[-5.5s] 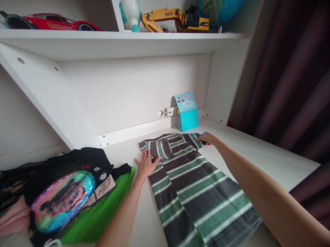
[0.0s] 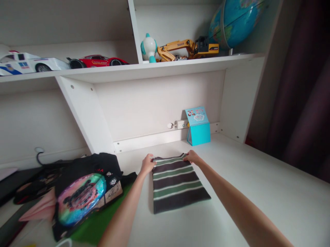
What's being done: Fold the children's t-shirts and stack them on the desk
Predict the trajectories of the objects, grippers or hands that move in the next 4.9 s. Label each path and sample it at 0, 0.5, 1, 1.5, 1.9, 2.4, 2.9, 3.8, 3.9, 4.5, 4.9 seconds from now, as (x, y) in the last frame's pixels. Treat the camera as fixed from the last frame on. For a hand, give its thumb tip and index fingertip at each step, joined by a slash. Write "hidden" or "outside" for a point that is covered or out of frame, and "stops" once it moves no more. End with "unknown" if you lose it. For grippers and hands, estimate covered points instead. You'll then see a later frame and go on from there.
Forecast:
green and gray striped t-shirt: (176, 183) (174, 156) (188, 195) (201, 200) (242, 181) (269, 175) (277, 177) stops
black t-shirt with round sequin print: (85, 192) (85, 192) (85, 192) (85, 192) (85, 192) (85, 192) (85, 192) (95, 187) (101, 187) (185, 221) (187, 218)
left hand: (155, 163)/(155, 158) (150, 152)/(151, 146) (180, 212)/(183, 197) (174, 198)/(172, 181) (172, 198)/(172, 185) unknown
right hand: (182, 154)/(184, 154) (193, 165)/(190, 160) (197, 187)/(190, 180) (184, 212)/(183, 187) (235, 189)/(228, 173) (257, 177)/(256, 167) (239, 182)/(234, 171) (214, 209)/(207, 192) (214, 208)/(208, 192) (213, 217)/(205, 209) (216, 202)/(214, 201)

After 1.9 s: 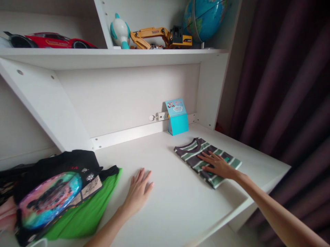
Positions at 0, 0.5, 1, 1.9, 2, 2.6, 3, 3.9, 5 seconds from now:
green and gray striped t-shirt: (206, 161) (226, 153) (230, 154) stops
black t-shirt with round sequin print: (54, 193) (54, 193) (54, 193) (60, 184) (58, 179) (158, 200) (160, 197) (145, 178) (168, 155)
right hand: (202, 168)/(198, 156) (219, 156)/(220, 148) (206, 162)/(204, 154) (185, 186)/(181, 174) (185, 185)/(182, 173) (180, 191)/(175, 187) (183, 179)/(182, 179) (191, 170)/(195, 173) unknown

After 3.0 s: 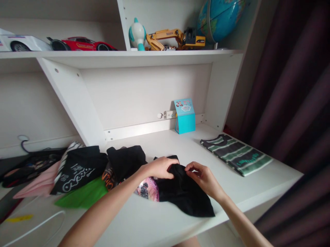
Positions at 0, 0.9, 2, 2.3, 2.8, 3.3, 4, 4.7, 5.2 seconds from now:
black t-shirt with round sequin print: (165, 184) (153, 165) (175, 145) (175, 155) (165, 146) (153, 136) (152, 156) (138, 139) (165, 89)
left hand: (172, 176)/(179, 170) (153, 141)/(156, 140) (107, 80)/(105, 83) (149, 103)/(151, 103) unknown
right hand: (188, 171)/(186, 171) (196, 164)/(199, 167) unknown

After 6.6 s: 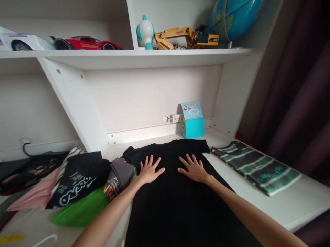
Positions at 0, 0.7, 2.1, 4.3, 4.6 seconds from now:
black t-shirt with round sequin print: (175, 192) (174, 183) (180, 200) (197, 196) (197, 195)
left hand: (165, 169)/(160, 158) (168, 152)/(164, 147) (152, 166)/(148, 157) (166, 132)/(164, 131) (168, 140)/(166, 136)
right hand: (178, 169)/(181, 158) (170, 152)/(172, 146) (176, 192)/(173, 174) unknown

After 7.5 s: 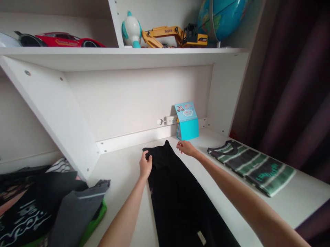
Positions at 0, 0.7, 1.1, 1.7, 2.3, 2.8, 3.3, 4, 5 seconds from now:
black t-shirt with round sequin print: (183, 198) (180, 190) (180, 194) (180, 196) (180, 195) (181, 196) (178, 194) (174, 195) (186, 212)
left hand: (150, 156)/(149, 151) (156, 155)/(154, 151) (157, 155)/(157, 151) (157, 162)/(161, 162) (160, 159)/(158, 152) (165, 163)/(155, 151) (163, 160)/(153, 151) (145, 147)/(145, 147) (182, 208)/(180, 185)
right hand: (177, 146)/(177, 148) (171, 142)/(172, 140) (166, 149)/(165, 147) (169, 153)/(166, 151) (170, 163)/(167, 159) (171, 156)/(166, 156) (165, 148)/(167, 143) (195, 223)/(185, 193) (200, 228)/(187, 196)

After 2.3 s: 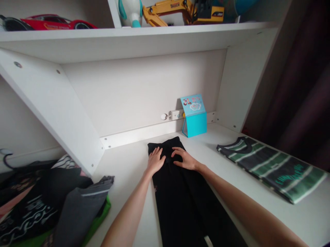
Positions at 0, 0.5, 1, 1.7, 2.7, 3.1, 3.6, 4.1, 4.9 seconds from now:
black t-shirt with round sequin print: (186, 196) (186, 196) (184, 193) (179, 195) (193, 217) (193, 226) outside (204, 242) (179, 180)
left hand: (164, 156)/(162, 149) (169, 161)/(159, 148) (167, 158)/(157, 148) (149, 144)/(149, 144) (189, 212)/(186, 186) outside outside outside (154, 159)/(152, 157)
right hand: (175, 161)/(171, 157) (176, 154)/(171, 154) (170, 145)/(172, 140) (204, 231)/(192, 197) (210, 238)/(195, 200) outside outside outside (177, 148)/(177, 145)

